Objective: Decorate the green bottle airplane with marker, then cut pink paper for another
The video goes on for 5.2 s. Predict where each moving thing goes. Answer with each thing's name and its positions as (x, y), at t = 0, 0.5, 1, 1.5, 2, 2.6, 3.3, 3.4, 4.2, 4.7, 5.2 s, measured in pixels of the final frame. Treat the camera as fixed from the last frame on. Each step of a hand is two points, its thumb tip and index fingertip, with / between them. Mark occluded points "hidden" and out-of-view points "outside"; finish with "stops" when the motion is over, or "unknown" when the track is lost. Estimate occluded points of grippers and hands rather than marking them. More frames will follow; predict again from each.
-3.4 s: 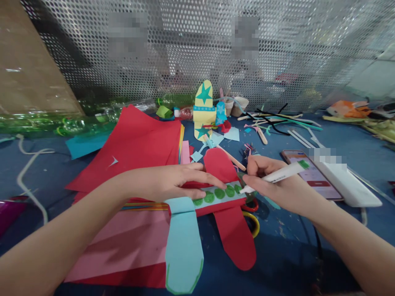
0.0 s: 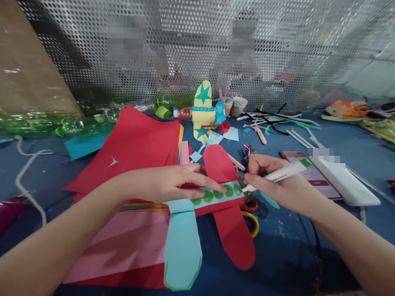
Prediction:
white marker with green end: (278, 175) (276, 175) (274, 176) (274, 177) (274, 177) (276, 178) (289, 168) (295, 167) (327, 193) (254, 211) (261, 170)
green bottle airplane with red wings: (212, 202) (212, 202) (212, 202) (212, 202) (212, 202) (212, 202) (209, 199) (211, 200) (206, 190) (197, 167) (197, 183)
left hand: (205, 194)/(225, 193) (205, 194)/(224, 194) (205, 194)/(224, 193) (205, 193)/(223, 193) (206, 194)/(224, 193) (205, 194)/(223, 192) (203, 190)/(222, 187) (198, 183)/(218, 178) (196, 200)/(212, 151) (185, 170)/(195, 130) (184, 191)/(201, 143)
right hand: (244, 177)/(260, 183) (245, 176)/(260, 182) (242, 177)/(258, 184) (242, 179)/(259, 185) (243, 179)/(259, 185) (242, 179)/(260, 185) (251, 157)/(267, 171) (254, 152)/(265, 169) (274, 191)/(277, 190) (238, 204)/(233, 203) unknown

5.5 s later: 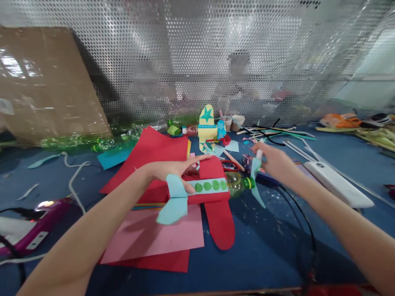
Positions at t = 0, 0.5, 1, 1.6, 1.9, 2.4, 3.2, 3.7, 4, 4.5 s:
white marker with green end: (258, 160) (263, 209) (252, 213) (245, 220) (258, 216) (253, 222) (252, 224) (262, 219) (263, 221) (258, 240)
green bottle airplane with red wings: (209, 188) (208, 191) (209, 191) (209, 191) (210, 198) (211, 201) stops
left hand: (195, 196)/(209, 156) (200, 190)/(208, 156) (212, 288)/(231, 261) (236, 274)/(223, 234) (228, 266)/(228, 238) (237, 292)/(232, 238) (236, 285)/(232, 241) (235, 280)/(231, 241) (229, 260)/(231, 237) (238, 287)/(233, 245)
right hand: (247, 158)/(248, 154) (244, 195)/(236, 205) (229, 209)/(236, 213) (229, 212)/(235, 217) (241, 205)/(246, 217) (237, 214)/(247, 224) (237, 215)/(247, 224) (248, 210)/(257, 219) (249, 212)/(259, 221) (244, 228)/(253, 239)

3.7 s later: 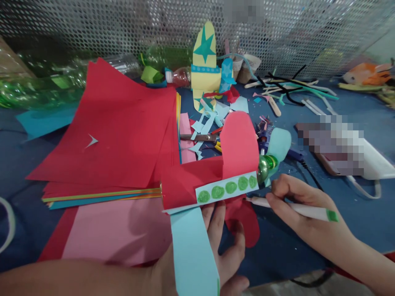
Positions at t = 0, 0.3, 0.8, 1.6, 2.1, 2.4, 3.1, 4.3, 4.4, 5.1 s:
white marker with green end: (293, 209) (295, 212) (293, 242) (278, 213) (280, 212) (281, 215) (317, 243) (276, 225) (274, 223) (329, 206)
left hand: (245, 268)/(240, 227) (238, 247)/(241, 224) (249, 275)/(242, 231) (237, 251)/(244, 229) (237, 246)/(243, 225) (236, 238)/(229, 210) (239, 234)/(234, 210) (245, 270)/(244, 237) (242, 266)/(245, 235) (251, 279)/(243, 241)
right hand: (269, 194)/(284, 208) (270, 197)/(287, 211) (266, 221)/(286, 242) (252, 200)/(267, 211) (251, 198)/(265, 209) (255, 200)/(270, 212) (283, 216)/(310, 239) (254, 213)/(268, 227) (250, 212)/(265, 226) (294, 184)/(294, 210)

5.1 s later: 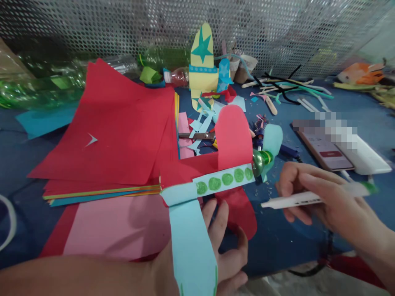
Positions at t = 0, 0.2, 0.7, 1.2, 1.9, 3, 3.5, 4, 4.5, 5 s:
white marker with green end: (319, 197) (294, 201) (277, 200) (272, 201) (272, 200) (277, 200) (275, 199) (278, 197) (273, 195) (272, 199)
left hand: (249, 271)/(241, 235) (241, 273)/(246, 252) (222, 252)/(239, 246) (223, 257)/(234, 247) (235, 256)/(238, 244) (241, 254)/(240, 245) (232, 261)/(236, 245) (235, 258)/(238, 246) (241, 260)/(246, 248) (238, 258)/(244, 246)
right hand: (287, 177)/(287, 202) (266, 188)/(274, 203) (253, 192)/(262, 201) (249, 193)/(259, 201) (250, 191)/(260, 201) (251, 191)/(262, 201) (252, 190)/(264, 200) (255, 188)/(267, 199) (252, 188)/(264, 199) (249, 192)/(262, 201)

